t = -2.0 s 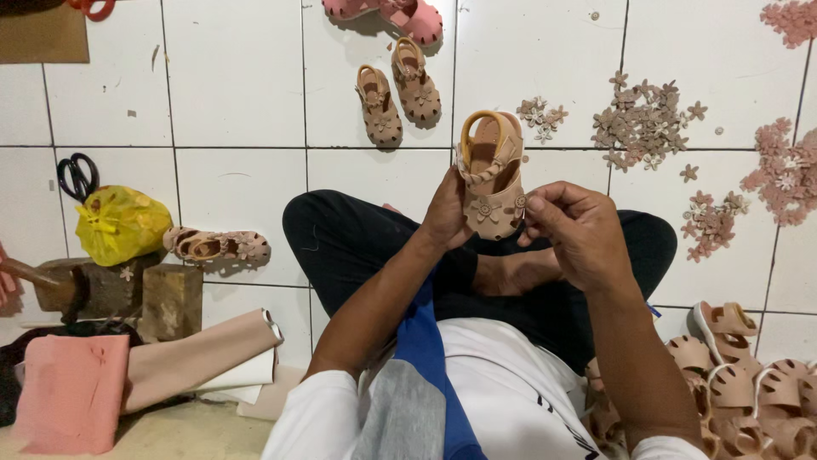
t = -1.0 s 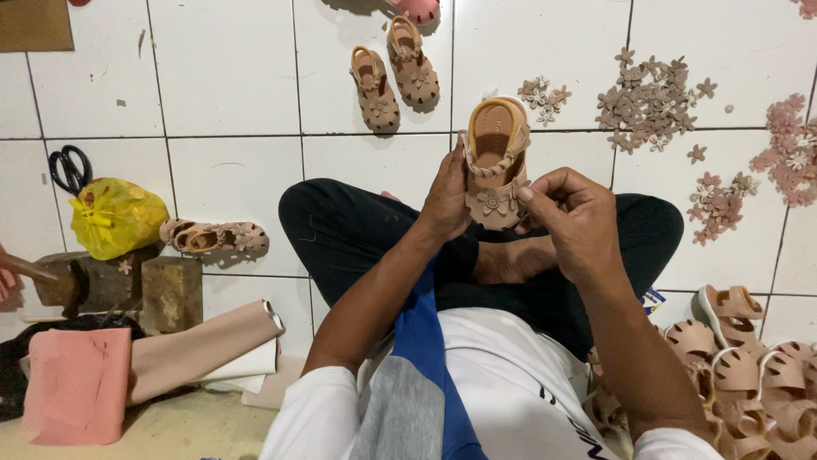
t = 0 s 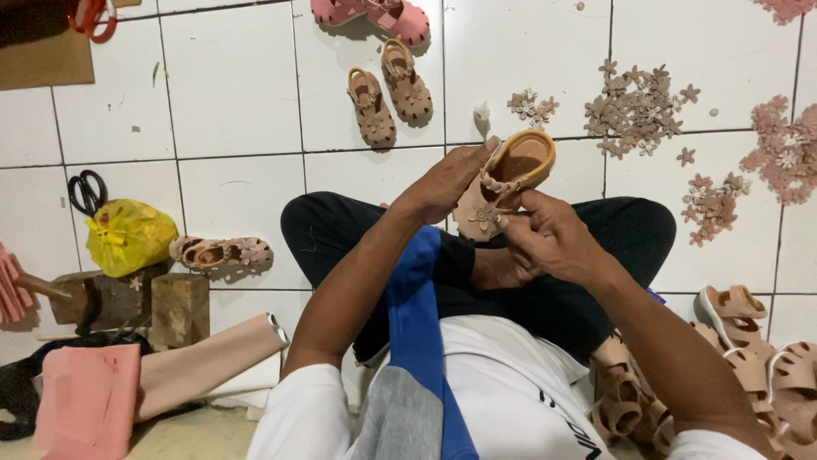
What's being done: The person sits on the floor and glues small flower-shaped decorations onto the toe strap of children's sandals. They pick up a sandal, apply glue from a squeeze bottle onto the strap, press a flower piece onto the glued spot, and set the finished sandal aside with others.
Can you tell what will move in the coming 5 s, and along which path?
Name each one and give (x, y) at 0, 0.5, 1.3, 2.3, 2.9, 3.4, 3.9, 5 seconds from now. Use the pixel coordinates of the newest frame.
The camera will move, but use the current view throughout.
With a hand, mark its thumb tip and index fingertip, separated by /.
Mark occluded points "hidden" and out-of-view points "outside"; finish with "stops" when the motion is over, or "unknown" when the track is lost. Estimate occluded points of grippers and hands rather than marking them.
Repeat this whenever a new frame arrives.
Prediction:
beige child's sandal with flowers: (500, 187) (498, 186) (457, 213) (409, 131) (439, 144) (441, 148) (443, 148) (451, 149)
white glue squeeze bottle: (481, 116) (481, 116) (481, 116) (497, 122) (576, 182) (554, 183) (547, 182) (559, 185)
left hand: (493, 142)/(510, 175) (491, 141)/(511, 169) (445, 168)/(482, 193) (380, 148)/(397, 124) (429, 183)/(416, 134) (430, 189)/(415, 132) (431, 191)/(418, 134) (439, 191)/(426, 132)
right hand: (504, 223)/(494, 220) (501, 224)/(495, 223) (465, 246)/(457, 235) (495, 132)/(502, 123) (590, 184)/(603, 167) (570, 190)/(579, 171) (562, 186)/(574, 173) (565, 188)/(581, 176)

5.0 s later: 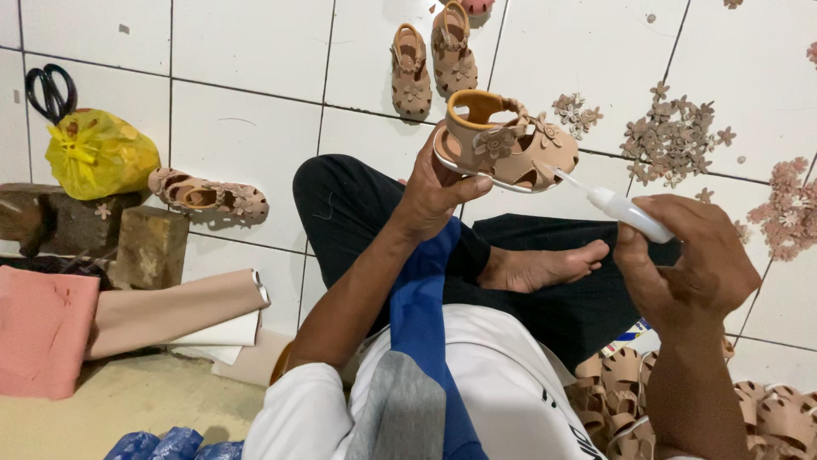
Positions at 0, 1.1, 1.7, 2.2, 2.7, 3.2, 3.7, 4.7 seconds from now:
beige child's sandal with flowers: (506, 144) (500, 148) (468, 129) (480, 119) (493, 140) (611, 173) (615, 178) (583, 178)
white glue squeeze bottle: (629, 215) (622, 214) (618, 134) (525, 101) stops
tan flower decoration: hidden hidden hidden hidden hidden hidden (693, 168) (611, 207)
left hand: (485, 187)/(479, 118) (481, 188)/(475, 120) (453, 166)/(444, 104) (464, 156)/(452, 93) (477, 170)/(472, 110) (589, 193)/(593, 140) (595, 195)/(600, 145) (560, 213)/(562, 138)
right hand: (623, 215)/(648, 208) (617, 215)/(637, 205) (604, 140)/(614, 131) (512, 96)/(529, 95) (563, 140)/(571, 132) (700, 166)/(721, 158) (693, 176)/(696, 173) (626, 216)/(629, 216)

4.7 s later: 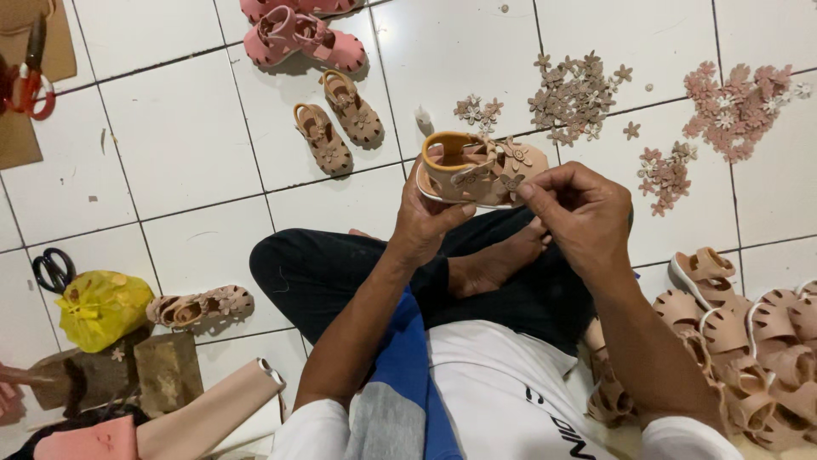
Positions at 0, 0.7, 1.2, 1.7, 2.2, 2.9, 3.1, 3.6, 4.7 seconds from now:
beige child's sandal with flowers: (481, 171) (465, 177) (466, 176) (465, 178) (474, 186) (476, 178) (477, 177) (456, 171) (438, 181)
tan flower decoration: (513, 187) (494, 185) (485, 191) (463, 209) hidden hidden hidden (453, 189) (436, 199)
left hand: (472, 209)/(451, 145) (462, 215)/(442, 153) (439, 190)/(443, 146) (428, 156)/(469, 150) (449, 167)/(468, 137) (451, 155)/(459, 122) (451, 159)/(452, 129) (418, 147)/(460, 139) (401, 165)/(439, 158)
right hand: (527, 190)/(532, 188) (509, 187)/(517, 188) (536, 185)/(537, 186) (472, 206)/(464, 175) (467, 223)/(467, 221) (471, 213)/(476, 220) (464, 208)/(466, 213) (469, 207)/(467, 184) (449, 218)/(448, 196)

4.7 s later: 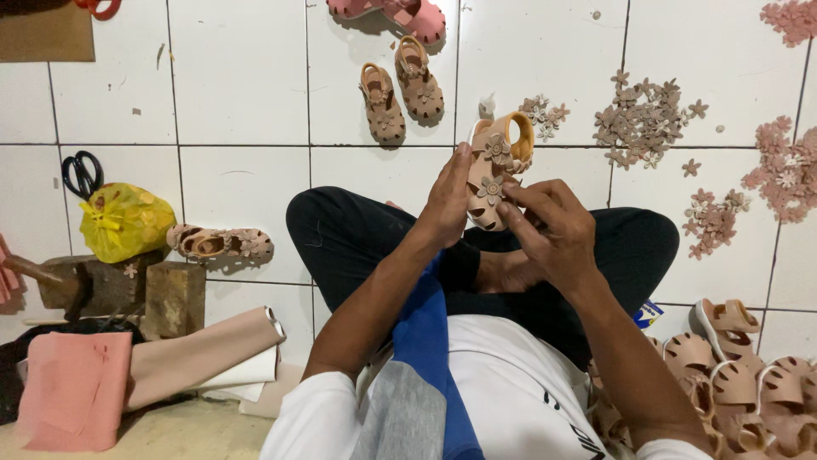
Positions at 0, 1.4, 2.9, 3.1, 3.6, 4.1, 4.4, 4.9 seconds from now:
beige child's sandal with flowers: (497, 171) (471, 135) (500, 148) (499, 149) (497, 149) (489, 147) (448, 140) (469, 159)
white glue squeeze bottle: (486, 107) (579, 165) (576, 206) (574, 206) (578, 206) (576, 210) (588, 148) (493, 128)
tan flower decoration: (490, 189) (493, 123) (525, 137) (525, 138) (523, 137) (514, 137) (470, 126) (490, 150)
left hand: (462, 146)/(499, 149) (451, 163)/(443, 133) (479, 185)/(467, 147) (479, 186)/(467, 148) (476, 185)/(466, 150) (467, 182)/(459, 148) (431, 174)/(420, 139) (452, 189)/(442, 148)
right hand: (502, 210)/(507, 187) (580, 173)/(580, 159) (570, 213)/(588, 201) (571, 215)/(587, 201) (571, 210)/(589, 198) (576, 214)/(590, 200) (580, 157)/(587, 150) (490, 132)/(504, 104)

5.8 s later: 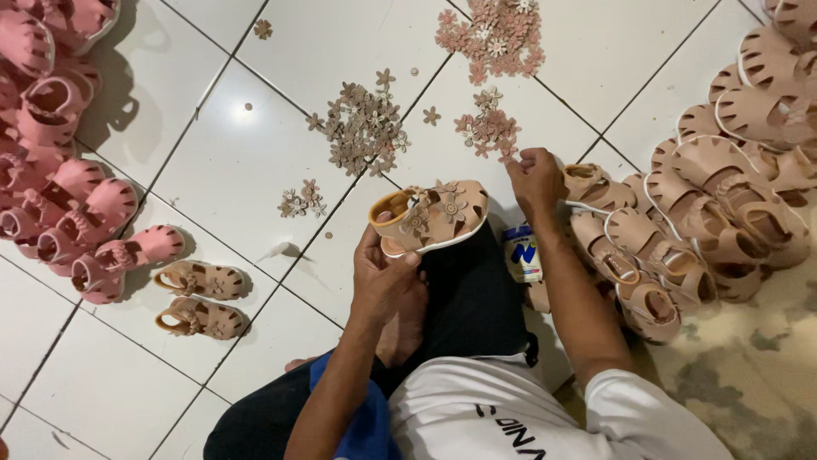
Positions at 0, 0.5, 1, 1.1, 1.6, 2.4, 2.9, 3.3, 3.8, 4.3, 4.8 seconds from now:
beige child's sandal with flowers: (429, 218) (426, 223) (333, 302) (314, 321) (234, 405) (223, 432) (216, 433) (223, 443) outside outside outside
tan flower decoration: (451, 206) (441, 208) (392, 217) (382, 218) (350, 240) (345, 255) (348, 258) (365, 280) hidden hidden hidden
small pinkish flower decoration: (508, 156) (512, 159) (482, 186) (449, 213) (351, 280) (343, 284) (346, 275) (346, 295) (339, 341) hidden hidden
left hand: (415, 254)/(396, 212) (407, 255)/(396, 215) (371, 280)/(348, 237) (364, 282)/(340, 241) (345, 308)/(307, 266) (346, 317)/(304, 281) (350, 318)/(303, 285) (314, 321)/(302, 284) (295, 326)/(301, 274) (312, 329)/(318, 279) (318, 318)/(322, 271)
right hand: (503, 153)/(521, 150) (511, 163)/(523, 157) (488, 189)/(483, 178) (462, 216)/(458, 207) (361, 286)/(364, 277) (349, 287)/(359, 285) (354, 279)/(370, 285) (388, 284)/(398, 288) (339, 351)/(330, 328) (359, 342)/(363, 338) (361, 335)/(363, 330)

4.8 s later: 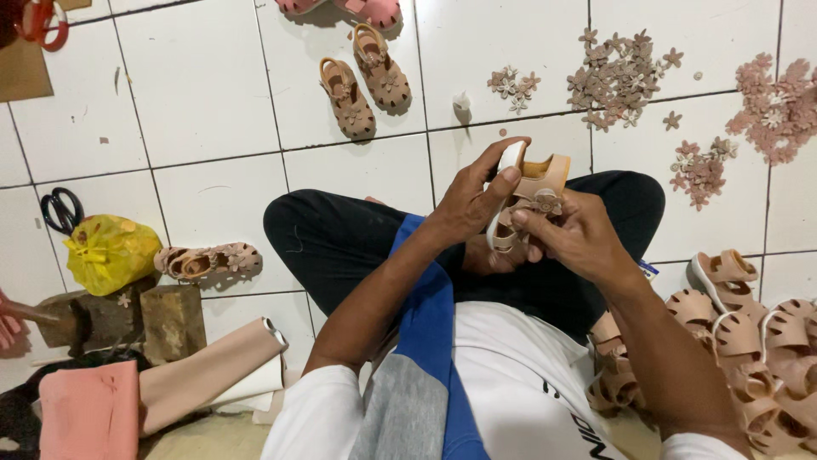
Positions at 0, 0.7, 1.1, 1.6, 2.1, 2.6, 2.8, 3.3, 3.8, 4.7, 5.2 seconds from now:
beige child's sandal with flowers: (525, 195) (502, 207) (467, 190) (440, 181) (379, 147) stops
beige child's sandal with flowers: (346, 98) (346, 98) (346, 98) (346, 98) (349, 104) (442, 142) (454, 148) (437, 156) (408, 152) (444, 121) (447, 123)
white glue squeeze bottle: (461, 105) (461, 105) (461, 105) (461, 105) (461, 105) hidden hidden hidden (465, 107) (572, 186) (546, 193)
left hand: (514, 169)/(525, 143) (504, 174)/(513, 159) (472, 162)/(484, 150) (412, 128)/(406, 110) (346, 90)/(343, 71) (396, 132)/(402, 107) (418, 140)/(434, 121) (407, 145)/(421, 126) (365, 138)/(409, 123) (401, 121)/(447, 102) (406, 122)/(447, 101)
right hand: (519, 217)/(514, 216) (512, 213)/(510, 206) (478, 203)/(478, 196) (453, 182)/(461, 166) (445, 186)/(443, 161) (463, 174)/(442, 151) (481, 179)/(475, 147) (499, 154)/(511, 124) (446, 104)/(464, 77) (573, 192)/(585, 171) (541, 192)/(556, 181)

